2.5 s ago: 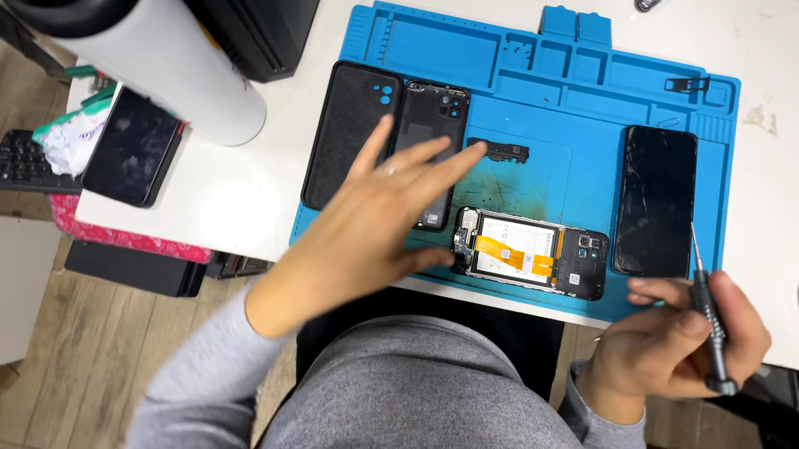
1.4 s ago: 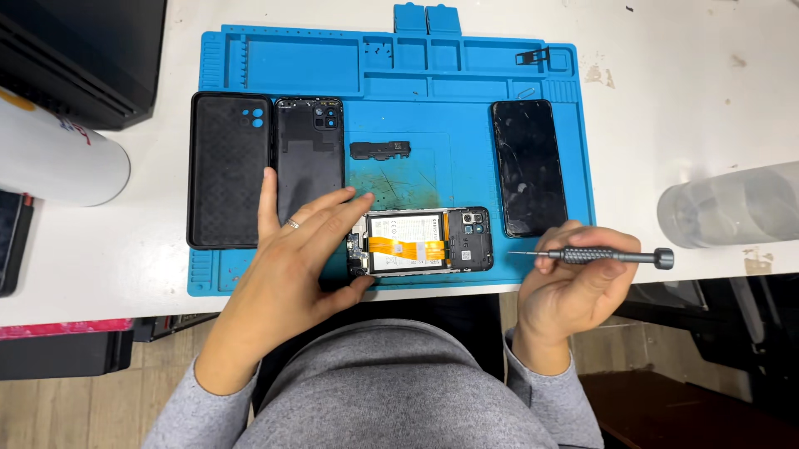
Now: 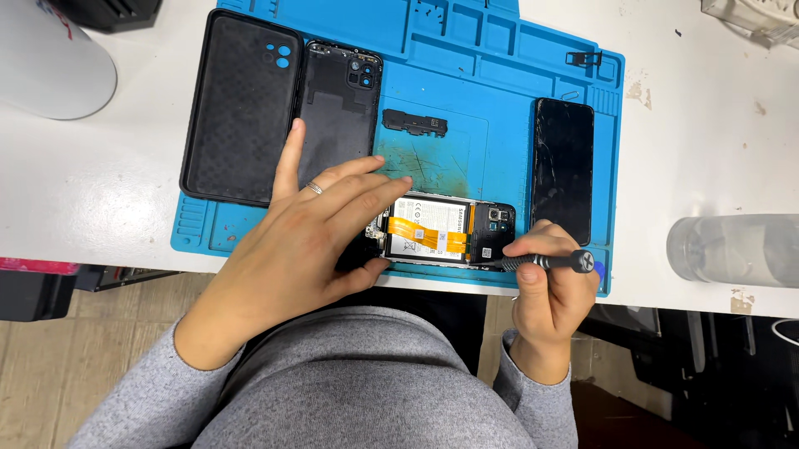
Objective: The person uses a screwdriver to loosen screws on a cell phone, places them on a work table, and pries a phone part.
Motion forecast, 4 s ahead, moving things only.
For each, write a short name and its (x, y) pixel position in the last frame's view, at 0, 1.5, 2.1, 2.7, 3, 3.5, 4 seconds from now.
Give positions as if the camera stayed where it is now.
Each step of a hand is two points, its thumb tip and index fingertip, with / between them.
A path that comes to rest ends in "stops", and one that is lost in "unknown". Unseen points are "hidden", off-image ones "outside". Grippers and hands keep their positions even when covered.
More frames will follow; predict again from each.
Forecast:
gray metal precision screwdriver: (537, 262) (519, 259) (523, 276) (517, 279) (517, 263) (522, 269) (515, 266)
right hand: (529, 268)/(511, 251) (529, 259)/(534, 255) (499, 279)/(521, 277) (489, 282)/(522, 277) (527, 267)/(535, 241) (512, 269)/(533, 267) (492, 269)/(538, 249)

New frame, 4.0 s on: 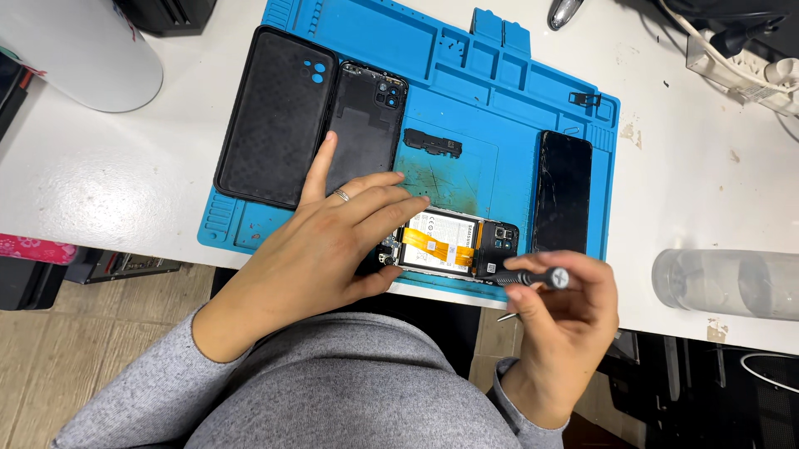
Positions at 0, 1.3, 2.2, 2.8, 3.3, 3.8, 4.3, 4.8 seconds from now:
gray metal precision screwdriver: (524, 277) (527, 273) (531, 283) (526, 279) (529, 280) (563, 287) (560, 285) (552, 282)
right hand: (503, 279)/(546, 262) (541, 275)/(532, 261) (526, 280)/(521, 271) (520, 277)/(521, 253) (525, 277)/(520, 257) (565, 284)/(567, 273) (555, 280)/(561, 275) (547, 276)/(550, 274)

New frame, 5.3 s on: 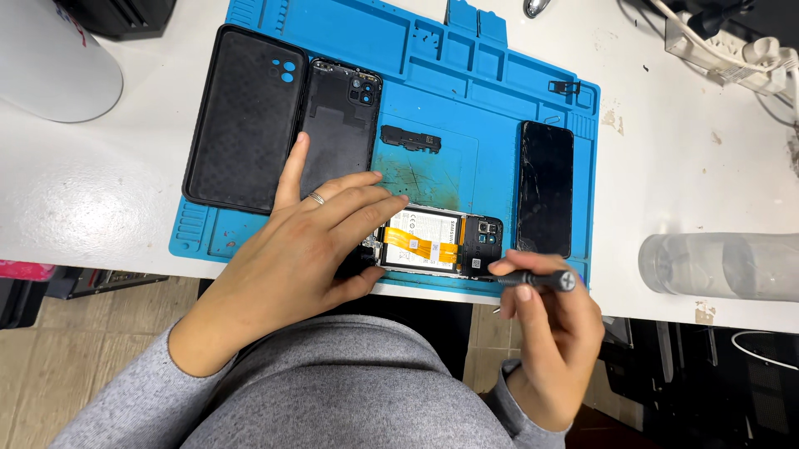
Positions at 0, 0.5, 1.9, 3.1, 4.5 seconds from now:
right hand: (526, 285)/(513, 260) (531, 282)/(526, 249) (509, 278)/(543, 282) (514, 277)/(534, 273) (530, 287)/(540, 282)

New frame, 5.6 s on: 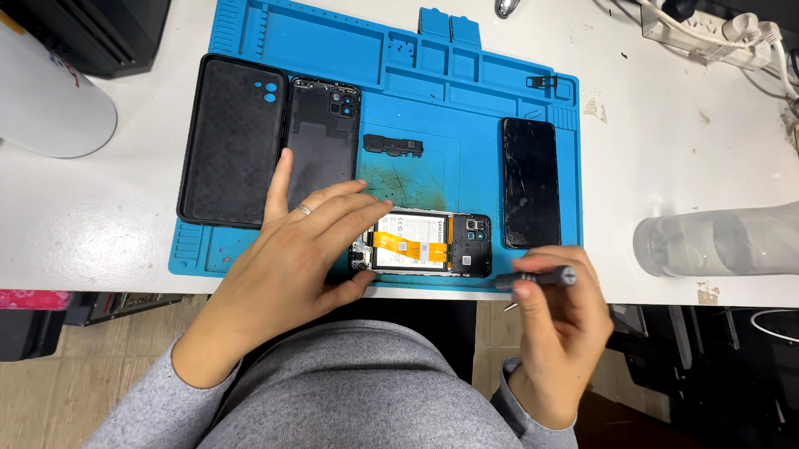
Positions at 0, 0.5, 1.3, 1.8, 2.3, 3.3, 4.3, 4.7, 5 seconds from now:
gray metal precision screwdriver: (524, 279) (519, 270) (514, 281) (555, 248) (557, 255) (560, 252) (556, 259) stops
left hand: (377, 270)/(389, 210) (375, 269)/(388, 208) (375, 273)/(389, 209) (450, 267)/(461, 261) (475, 268)/(462, 289) (495, 271)/(480, 270) (400, 49)/(403, 60) (393, 35)/(393, 48) (393, 42)/(395, 50)
right hand: (520, 275)/(518, 268) (520, 263)/(519, 262) (518, 281)/(511, 280) (566, 246)/(564, 243) (566, 252)/(558, 248) (569, 248)/(563, 245) (562, 253)/(559, 250) stops

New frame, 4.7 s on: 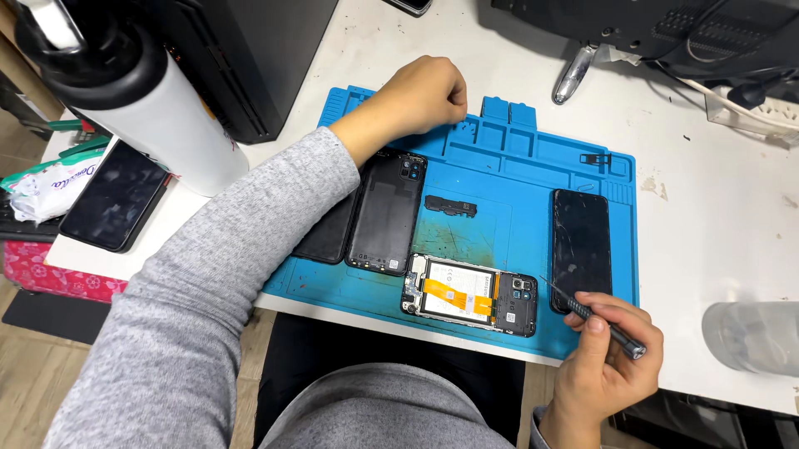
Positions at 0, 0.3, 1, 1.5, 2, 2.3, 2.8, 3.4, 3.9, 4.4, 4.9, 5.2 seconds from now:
gray metal precision screwdriver: (594, 319) (595, 318) (609, 322) (586, 323) (582, 321) (578, 319) (565, 314) (571, 313) (579, 324) (569, 331) (573, 324) (577, 315)
left hand: (454, 112)/(453, 122) (454, 118)/(454, 124) (497, 310)/(489, 310) (510, 338)/(513, 315) (506, 335)/(510, 314) (507, 334)/(510, 314) (498, 335)/(503, 317) stops
right hand: (601, 314)/(601, 312) (601, 313)/(603, 311) (607, 327)/(616, 310) (587, 320)/(583, 312) (576, 317)/(571, 309) (572, 319)/(563, 299) (566, 322)/(549, 288) (568, 318)/(575, 300) (581, 325)/(564, 309) (559, 324)/(567, 322) (565, 322)/(544, 312) (583, 315)/(593, 308)

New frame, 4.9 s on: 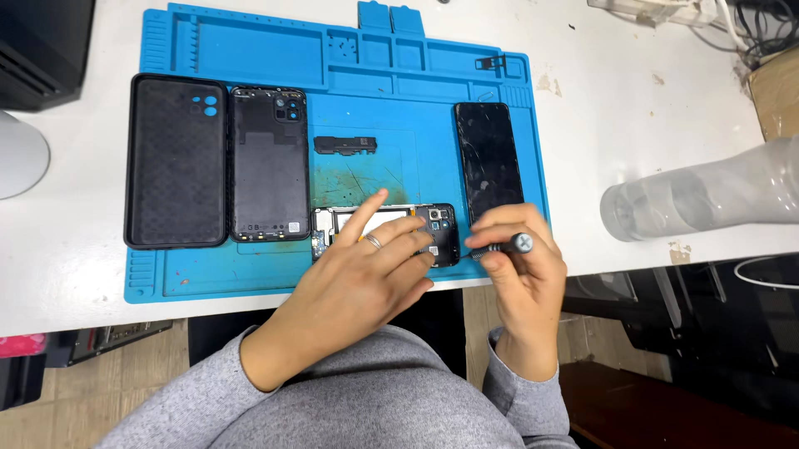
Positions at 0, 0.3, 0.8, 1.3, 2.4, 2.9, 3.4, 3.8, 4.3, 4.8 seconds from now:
gray metal precision screwdriver: (497, 248) (499, 237) (503, 246) (507, 251) (513, 258) (506, 249) (513, 251) (508, 244) stops
right hand: (488, 249)/(468, 243) (505, 235)/(513, 226) (501, 244)/(510, 237) (487, 252)/(502, 250) (485, 244)/(509, 230) (487, 248)/(487, 242) (494, 244)/(505, 232) (513, 246)/(502, 237) (498, 245)/(506, 238) (499, 250)/(499, 242)

